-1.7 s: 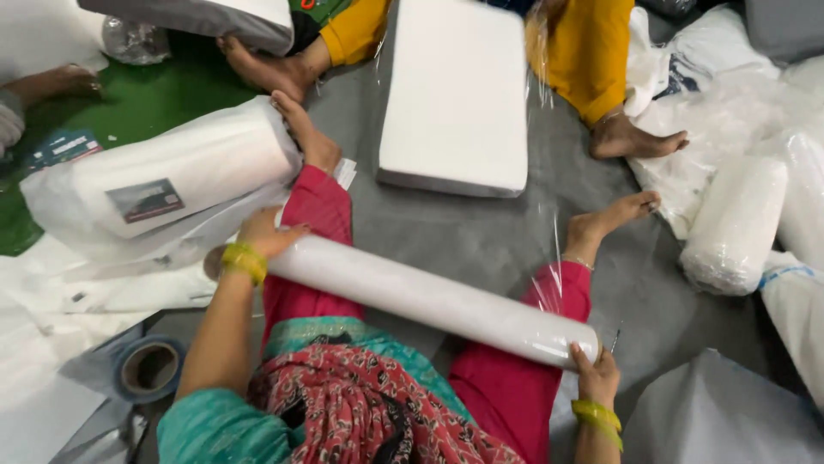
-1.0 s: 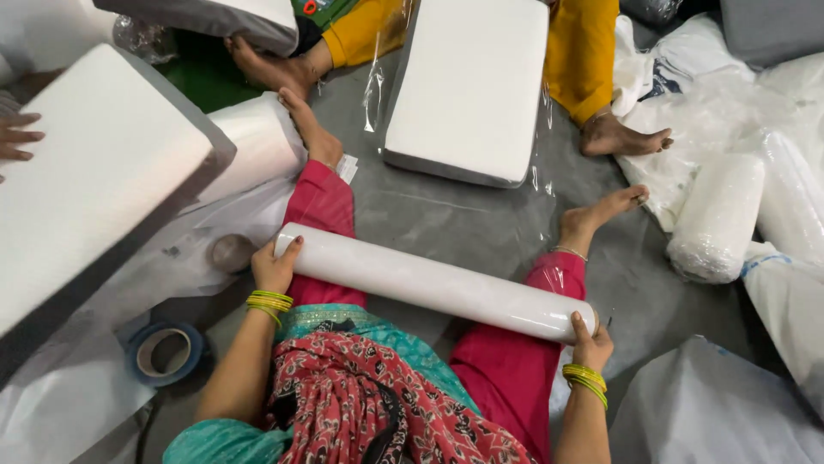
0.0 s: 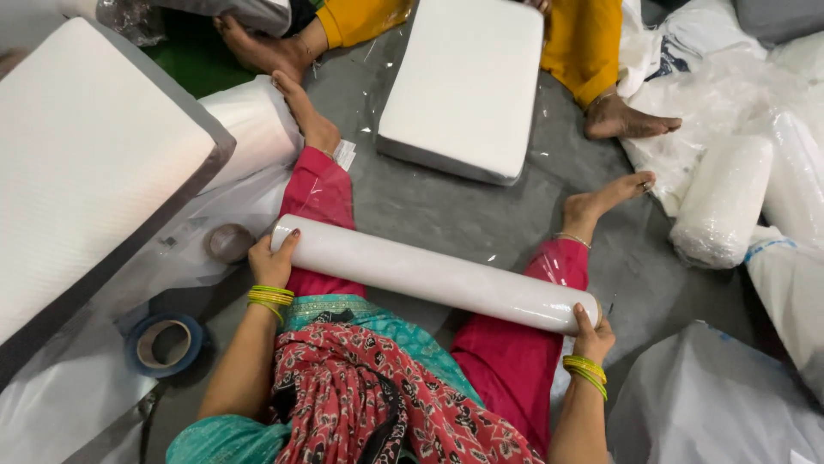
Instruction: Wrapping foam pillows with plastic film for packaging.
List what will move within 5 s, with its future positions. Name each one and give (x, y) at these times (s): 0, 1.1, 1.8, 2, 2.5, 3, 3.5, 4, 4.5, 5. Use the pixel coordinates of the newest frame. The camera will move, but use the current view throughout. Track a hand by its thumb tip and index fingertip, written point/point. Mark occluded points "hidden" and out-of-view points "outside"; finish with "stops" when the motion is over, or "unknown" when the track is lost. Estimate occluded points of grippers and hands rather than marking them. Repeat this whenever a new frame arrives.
left hand: (295, 232)/(291, 236) (297, 232)/(292, 237) (297, 231)/(291, 235) (296, 231)/(291, 234) (294, 232)/(291, 237) (282, 228)/(279, 247) (290, 229)/(280, 253) (294, 229)/(292, 247) stops
right hand: (579, 306)/(583, 307) (578, 308)/(581, 309) (579, 307)/(582, 308) (579, 307)/(581, 308) (580, 307)/(583, 308) (597, 303)/(595, 300) (587, 306)/(587, 308) stops

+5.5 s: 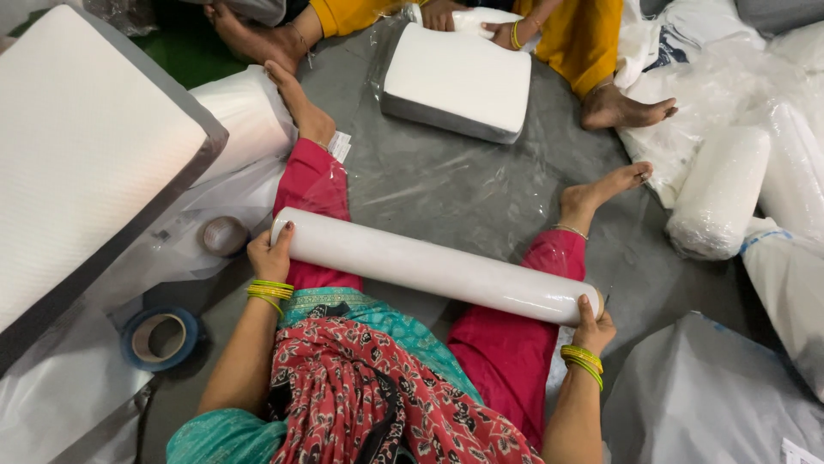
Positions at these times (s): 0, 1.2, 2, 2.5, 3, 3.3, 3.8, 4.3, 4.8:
roll of clear plastic film: (436, 267) (436, 268) (437, 258) (446, 247) (444, 261) stops
left hand: (289, 224)/(288, 242) (288, 225)/(287, 244) (288, 222)/(283, 241) (290, 212)/(292, 224) (306, 221)/(298, 239) (306, 224)/(302, 232) stops
right hand: (585, 296)/(585, 300) (585, 294)/(585, 299) (586, 287)/(586, 287) (602, 279)/(602, 281) (592, 287)/(595, 290) stops

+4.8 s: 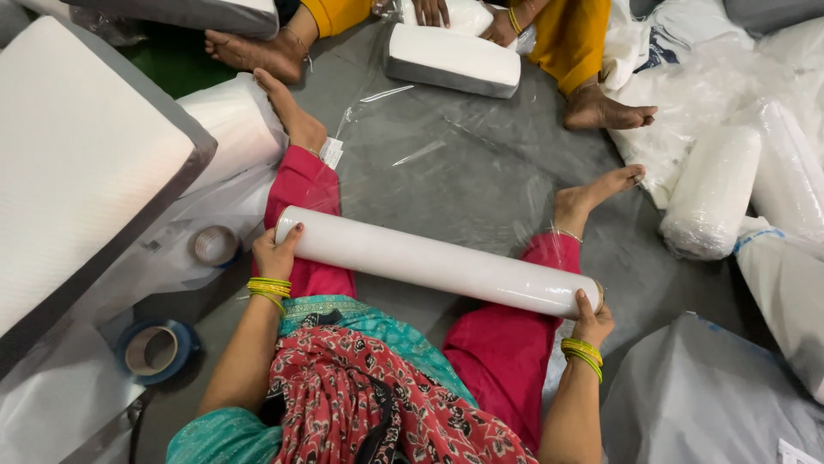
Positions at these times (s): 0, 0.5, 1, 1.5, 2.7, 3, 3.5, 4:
left hand: (299, 226)/(297, 231) (299, 226)/(296, 230) (299, 226)/(297, 230) (298, 227)/(297, 232) (288, 224)/(290, 235) (283, 226)/(284, 240) stops

